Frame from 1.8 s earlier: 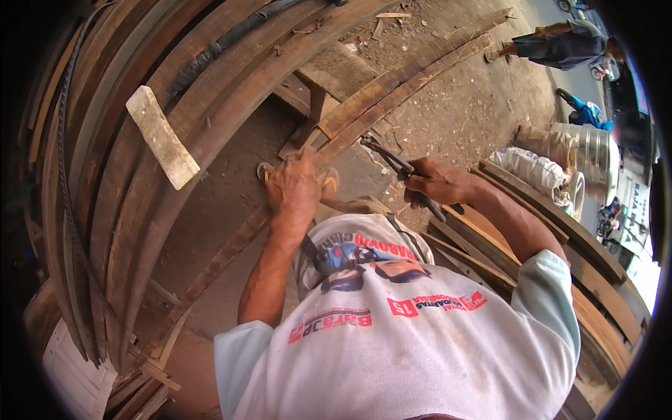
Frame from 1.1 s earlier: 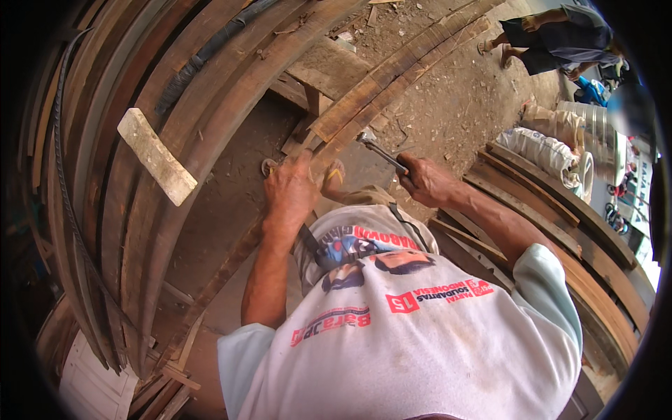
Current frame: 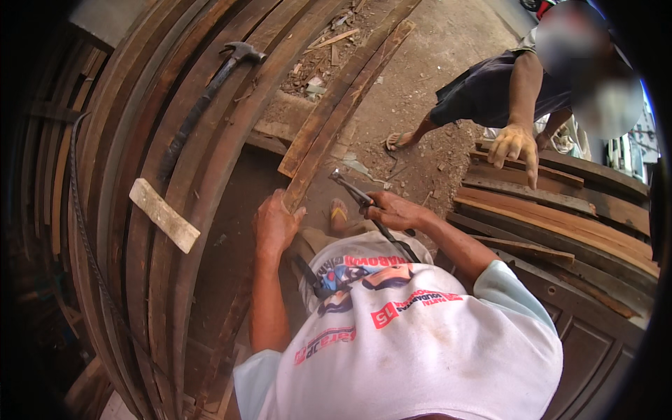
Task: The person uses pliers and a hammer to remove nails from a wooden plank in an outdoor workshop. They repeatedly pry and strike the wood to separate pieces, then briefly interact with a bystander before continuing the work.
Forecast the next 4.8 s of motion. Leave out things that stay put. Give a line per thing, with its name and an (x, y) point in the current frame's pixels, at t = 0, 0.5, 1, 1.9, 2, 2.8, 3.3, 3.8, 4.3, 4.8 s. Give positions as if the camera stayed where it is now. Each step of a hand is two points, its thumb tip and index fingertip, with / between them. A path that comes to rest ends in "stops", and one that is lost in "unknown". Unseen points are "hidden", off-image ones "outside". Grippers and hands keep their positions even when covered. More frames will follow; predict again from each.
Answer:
black metal pincer pliers: (362, 198) (399, 239) (382, 281) (376, 17) (341, 56) (345, 67) (341, 78) (402, 53) (463, 42) (457, 39)
long spliced wooden plank: (297, 186) (296, 181) (298, 182) (368, 360) (368, 360) (290, 170) (289, 161) stops
left hand: (302, 211)/(286, 195) (301, 209)/(285, 194) (300, 206)/(291, 192) (377, 353)/(363, 349) (360, 238)/(332, 175) (296, 211)/(259, 169) (298, 212)/(254, 187) (383, 107)/(355, 87) (415, 60)/(398, 48) (424, 38)/(414, 33)
right hand: (366, 213)/(366, 208) (391, 249)/(388, 255) (373, 287)/(374, 288) (381, 41)/(388, 47) (351, 71)/(360, 71) (350, 80)/(362, 70) (360, 86)/(358, 77) (413, 63)/(408, 58) (466, 51)/(466, 51) (464, 44)/(459, 48)

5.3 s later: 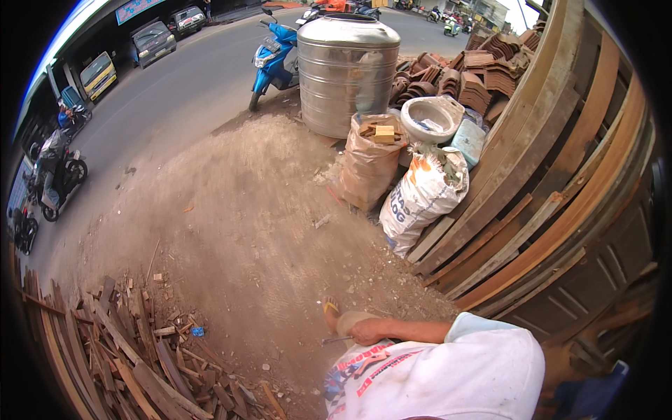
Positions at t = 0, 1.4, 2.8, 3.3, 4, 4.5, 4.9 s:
black metal pincer pliers: (344, 338) hidden (256, 250) (244, 280) (248, 315) (287, 342) (340, 400)
left hand: (313, 367)/(303, 368) (218, 212)/(220, 214) (196, 173)/(196, 175) (240, 187)/(242, 189) (307, 216)/(301, 215) (404, 307)/(402, 306) (431, 313)/(426, 309)
right hand: (358, 340)/(355, 338) (312, 291)/(318, 294) (247, 252)/(251, 257) (235, 275)/(238, 280) (240, 304)/(239, 307) (286, 331)/(282, 332) (341, 395)/(341, 395)

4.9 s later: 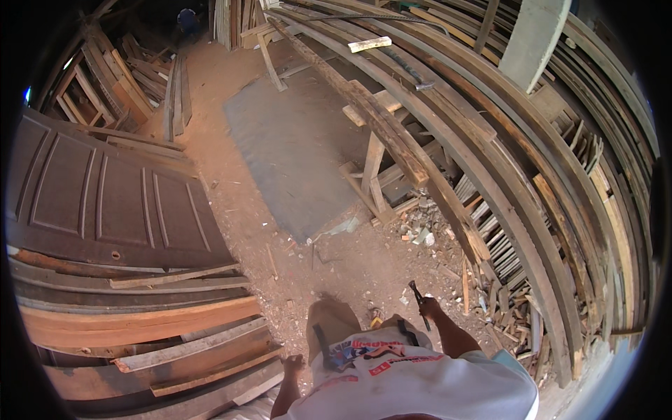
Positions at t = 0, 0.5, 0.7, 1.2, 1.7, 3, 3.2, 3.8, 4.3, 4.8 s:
black metal pincer pliers: (420, 300) (372, 239) (366, 221) (354, 222) (335, 220) (312, 118) (316, 118) (318, 117) (321, 114) (316, 138)
left hand: (300, 350)/(301, 352) (261, 240)/(262, 241) (266, 194)/(267, 196) (311, 99)/(316, 85) (330, 97)/(348, 92) (334, 99)/(348, 97) (334, 100)/(349, 97) (335, 100)/(349, 98) (332, 99)/(344, 100) (331, 90)/(342, 94)
right hand: (417, 307)/(417, 305) (372, 246)/(373, 245) (364, 227)/(363, 229) (350, 225)/(346, 229) (332, 218)/(331, 220) (309, 118)/(325, 121) (312, 116)/(327, 120) (318, 113)/(319, 115) (317, 108)/(313, 111) (311, 132)/(318, 139)

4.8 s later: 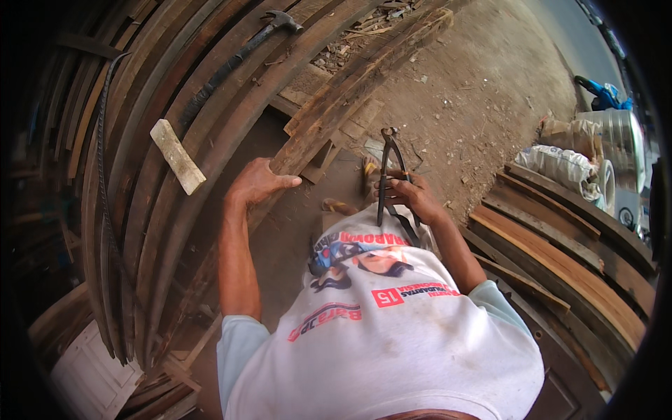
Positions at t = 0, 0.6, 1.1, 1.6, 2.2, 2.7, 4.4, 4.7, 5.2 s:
black metal pincer pliers: (394, 173) (410, 130) (428, 126) (424, 114) (411, 127) (413, 131) (396, 133) (400, 134) (406, 133)
long spliced wooden plank: (297, 146) (300, 154) (307, 165) (304, 166) (303, 166) (296, 150) (298, 140) (297, 141) (303, 139)
left hand: (299, 185)/(286, 173) (295, 192)/(282, 185) (295, 193)/(275, 175) (297, 192)/(279, 172) (301, 193)/(282, 171) (290, 184)/(285, 171) (303, 170)/(280, 151) stops
right hand: (394, 181)/(383, 175) (412, 136)/(402, 134) (428, 130)/(419, 128) (418, 120)/(412, 124) (403, 129)/(401, 135) (406, 130)/(399, 136) (403, 142)/(394, 143) (410, 143)/(401, 145) (419, 128)/(402, 134)

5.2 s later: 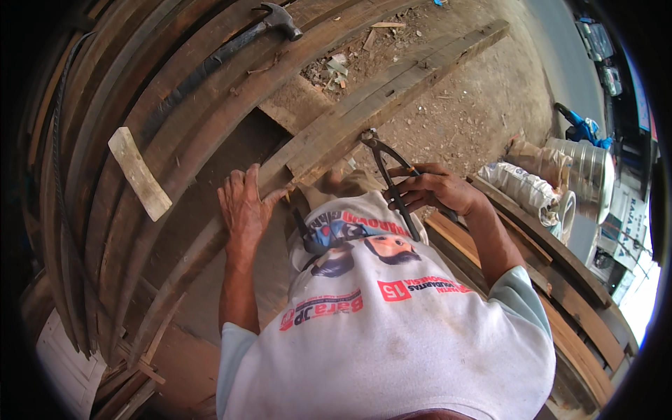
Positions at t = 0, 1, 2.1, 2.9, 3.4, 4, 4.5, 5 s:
left hand: (282, 193)/(255, 165) (284, 193)/(260, 173) (272, 195)/(249, 177) (273, 194)/(253, 179) (275, 195)/(251, 179) (279, 192)/(255, 177) (283, 189)/(250, 164) (282, 187)/(256, 170)
right hand: (412, 177)/(390, 173) (404, 191)/(390, 184) (396, 178)/(379, 179) (384, 183)/(374, 188) (397, 171)/(384, 180) (391, 179)/(378, 184) (393, 178)/(384, 173) (402, 169)/(395, 165)

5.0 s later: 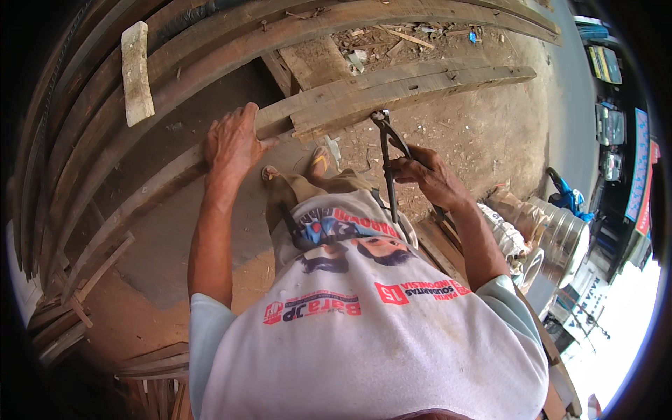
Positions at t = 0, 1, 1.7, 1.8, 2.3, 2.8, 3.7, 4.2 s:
long spliced wooden plank: (287, 114) (293, 110) (302, 101) (297, 103) (285, 106) stops
left hand: (271, 141)/(252, 114) (275, 137)/(259, 114) (283, 126)/(265, 98) (280, 127)/(262, 98) (266, 132)/(247, 102) stops
right hand: (401, 158)/(392, 155) (394, 168)/(393, 174) (416, 152)/(404, 141) (417, 151)/(402, 139) (408, 152)/(384, 151) (401, 154)/(386, 167) (395, 152)/(373, 161) (385, 152)/(381, 166)

